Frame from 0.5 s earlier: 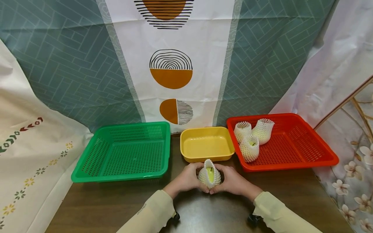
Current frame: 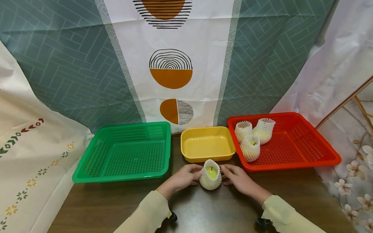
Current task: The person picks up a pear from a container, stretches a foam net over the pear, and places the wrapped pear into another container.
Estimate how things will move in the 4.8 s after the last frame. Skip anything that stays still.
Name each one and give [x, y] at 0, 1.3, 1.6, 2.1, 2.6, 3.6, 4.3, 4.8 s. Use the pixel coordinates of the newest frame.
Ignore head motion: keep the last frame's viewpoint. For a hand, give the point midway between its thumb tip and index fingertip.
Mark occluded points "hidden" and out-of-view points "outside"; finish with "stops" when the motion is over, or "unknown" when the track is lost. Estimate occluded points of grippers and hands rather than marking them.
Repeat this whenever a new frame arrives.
pear in white foam net: [210, 176] [209, 179] [210, 178] [208, 167] [205, 143] [204, 141] [201, 139] [198, 140]
left hand: [202, 172] [196, 174] [203, 178] [207, 170] [195, 144] [190, 142] [195, 144] [193, 145]
right hand: [217, 169] [218, 174] [213, 178] [208, 169] [205, 147] [204, 146] [203, 147] [202, 150]

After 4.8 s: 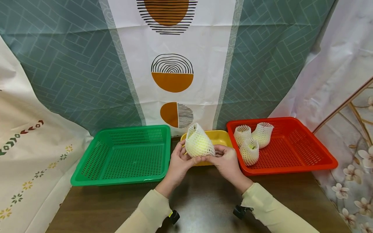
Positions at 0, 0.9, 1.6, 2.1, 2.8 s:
pear in white foam net: [199, 142] [196, 146] [203, 147] [218, 147] [276, 131]
left hand: [194, 147] [188, 145] [193, 146] [208, 146] [242, 160]
right hand: [203, 153] [199, 149] [201, 148] [216, 149] [270, 133]

